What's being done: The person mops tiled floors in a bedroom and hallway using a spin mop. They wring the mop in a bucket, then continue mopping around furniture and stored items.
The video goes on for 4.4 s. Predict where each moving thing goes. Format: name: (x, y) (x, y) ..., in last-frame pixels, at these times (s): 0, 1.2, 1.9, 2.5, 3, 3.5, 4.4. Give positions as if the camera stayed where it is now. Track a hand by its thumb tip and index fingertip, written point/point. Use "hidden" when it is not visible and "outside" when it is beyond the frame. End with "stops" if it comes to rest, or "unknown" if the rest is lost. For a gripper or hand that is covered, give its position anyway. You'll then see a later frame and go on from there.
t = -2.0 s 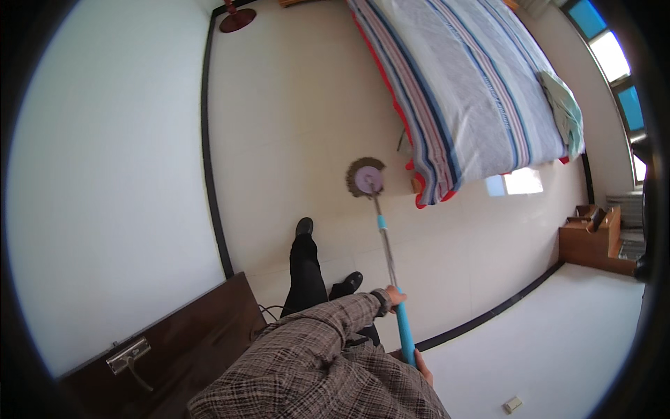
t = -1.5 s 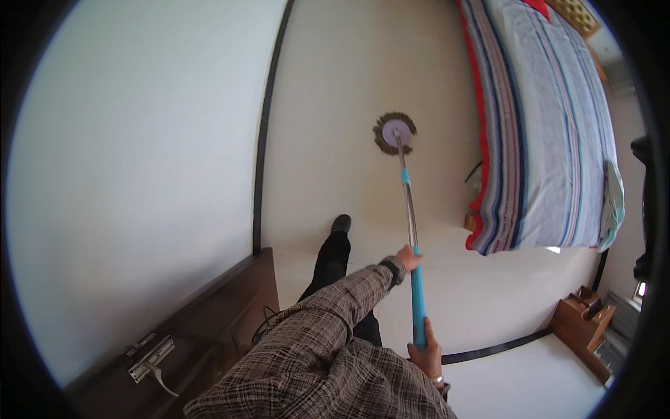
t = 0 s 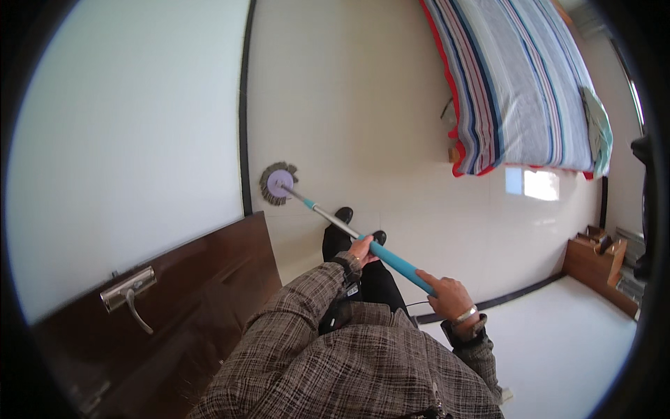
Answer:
spin mop with blue handle and purple head: (336, 221) (318, 186) (398, 135) (388, 229) (380, 322) (418, 207) (442, 257)
left hand: (372, 237)/(373, 242) (338, 202)/(337, 210) (396, 172)/(389, 177) (378, 261)/(368, 260) (366, 350)/(360, 350) (396, 228)/(387, 232) (422, 293)/(411, 293)
right hand: (433, 293)/(421, 270) (398, 265)/(386, 241) (408, 245)/(423, 218) (367, 344)/(384, 325) (348, 415)/(367, 404) (393, 311)/(411, 295) (416, 372)/(435, 351)

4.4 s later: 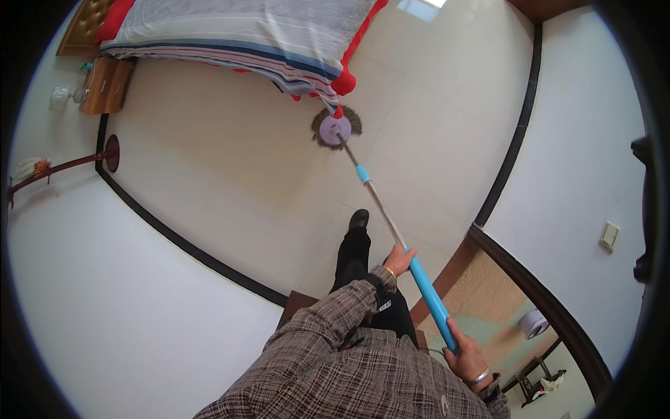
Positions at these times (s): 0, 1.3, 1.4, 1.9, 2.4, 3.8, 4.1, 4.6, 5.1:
spin mop with blue handle and purple head: (385, 214) (427, 278) (419, 272) (293, 190) (348, 242) (382, 218) (445, 259) (460, 310) (398, 256)
left hand: (415, 248)/(408, 256) (440, 308)/(436, 311) (436, 304)/(432, 305) (322, 206)/(324, 212) (383, 265)/(380, 270) (401, 232)/(398, 236) (449, 282)/(440, 283) (459, 321)/(447, 320) (392, 252)/(390, 254)
right hand: (447, 349)/(451, 318) (448, 386)/(456, 371) (448, 384)/(455, 368) (369, 281)/(363, 257) (427, 333)/(424, 316) (446, 297)/(441, 280) (459, 354)/(467, 336) (462, 402)/(475, 386) (449, 338)/(447, 319)

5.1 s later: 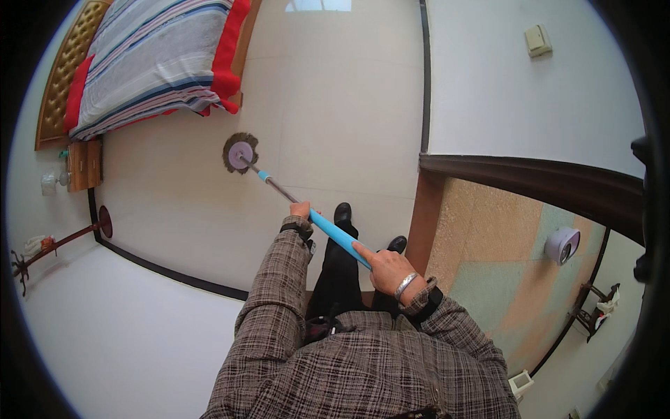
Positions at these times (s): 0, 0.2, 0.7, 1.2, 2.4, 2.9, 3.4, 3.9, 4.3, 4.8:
spin mop with blue handle and purple head: (287, 195) (320, 214) (470, 268) (442, 224) (456, 253) (337, 238) (439, 240) (301, 264) (271, 300) (250, 306)
left hand: (307, 203)/(309, 207) (343, 222)/(343, 225) (482, 288)/(461, 276) (453, 244)/(439, 239) (484, 257)/(467, 260) (368, 228)/(358, 234) (474, 231)/(463, 238) (334, 247)/(325, 251) (298, 283)/(298, 283) (274, 288)/(277, 288)
right hand: (375, 269)/(359, 243) (421, 288)/(405, 266) (514, 368)/(519, 345) (490, 338)/(496, 310) (537, 327)/(533, 306) (453, 288)/(429, 269) (550, 269)/(536, 250) (406, 291)/(379, 279) (360, 325)/(330, 308) (306, 336)/(303, 310)

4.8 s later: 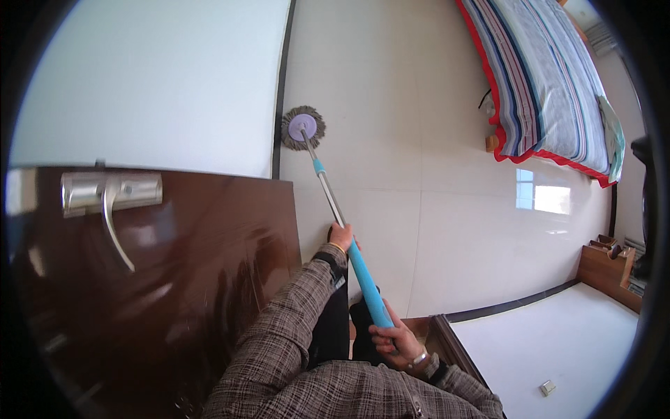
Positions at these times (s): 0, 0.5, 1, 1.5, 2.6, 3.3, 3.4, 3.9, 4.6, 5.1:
spin mop with blue handle and purple head: (333, 203) (318, 112) (327, 89) (358, 132) (372, 264) (364, 321) (365, 324) (372, 347) (358, 336) (372, 389)
left hand: (350, 225)/(344, 225) (331, 138)/(325, 142) (342, 118)/(330, 116) (368, 163)/(357, 162) (388, 284)/(375, 282) (380, 324)/(364, 315) (382, 330)/(367, 322) (387, 358)/(374, 351) (361, 340)/(350, 331) (382, 397)/(372, 395)
right hand: (380, 333)/(382, 303) (343, 213)/(355, 195) (350, 162)/(361, 155) (386, 256)/(392, 236) (402, 389)/(419, 364) (411, 414)/(419, 392) (414, 418)/(422, 396) outside/(426, 417) outside/(390, 410) outside

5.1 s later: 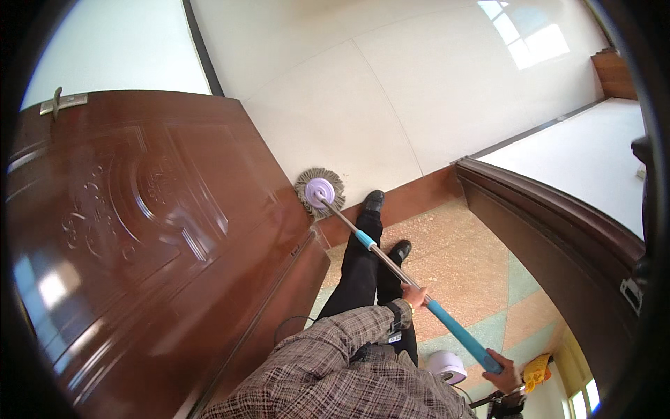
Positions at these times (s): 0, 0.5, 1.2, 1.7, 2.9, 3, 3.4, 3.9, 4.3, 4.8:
spin mop with blue handle and purple head: (397, 271) (299, 164) (382, 278) (305, 135) (366, 179) (370, 158) (406, 266) (415, 296) (411, 172) (433, 266)
left hand: (424, 286)/(411, 286) (314, 182)/(303, 182) (406, 295)/(402, 302) (324, 165)/(311, 164) (369, 205)/(362, 206) (374, 190)/(363, 187) (404, 281)/(397, 279) (414, 315)/(411, 317) (411, 194)/(405, 195) (430, 274)/(414, 260)
right hand: (480, 375)/(487, 349) (368, 285)/(374, 254) (451, 383)/(459, 361) (363, 240)/(371, 210) (394, 302)/(408, 280) (398, 281)/(410, 258) (407, 386)/(419, 372) (398, 405)/(410, 394) (424, 293)/(436, 272) (409, 386)/(422, 372)

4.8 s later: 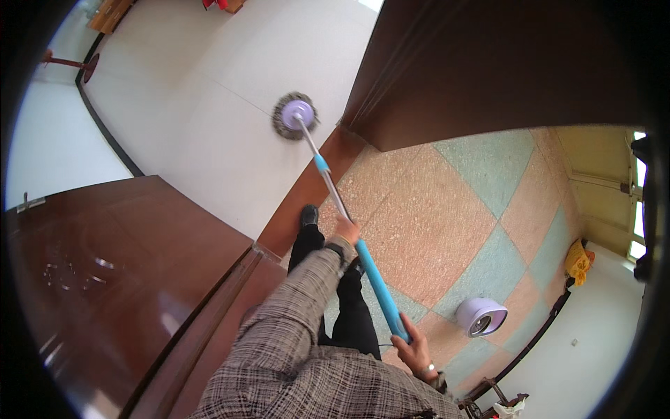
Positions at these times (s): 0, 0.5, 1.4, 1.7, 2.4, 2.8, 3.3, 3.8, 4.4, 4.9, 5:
spin mop with blue handle and purple head: (340, 204) (375, 273) (322, 287) (382, 295) (386, 319) (371, 351) (440, 343) (473, 375) (472, 412) (473, 394) (476, 389)
left hand: (357, 220)/(337, 218) (393, 281)/(378, 279) (344, 279)/(345, 283) (392, 282)/(394, 291) (400, 324)/(390, 321) (384, 337)/(381, 339) (433, 335)/(427, 338) (454, 379)/(449, 380) (449, 414)/(446, 410) (452, 399)/(447, 394) (453, 397)/(447, 392)
right hand: (392, 340)/(401, 317) (427, 381)/(433, 362) (415, 369)/(412, 347) (453, 378)/(458, 360) (420, 410)/(429, 393) (427, 415)/(428, 401) (433, 415)/(443, 404) outside outside outside/(439, 418) (436, 418)/(444, 415)

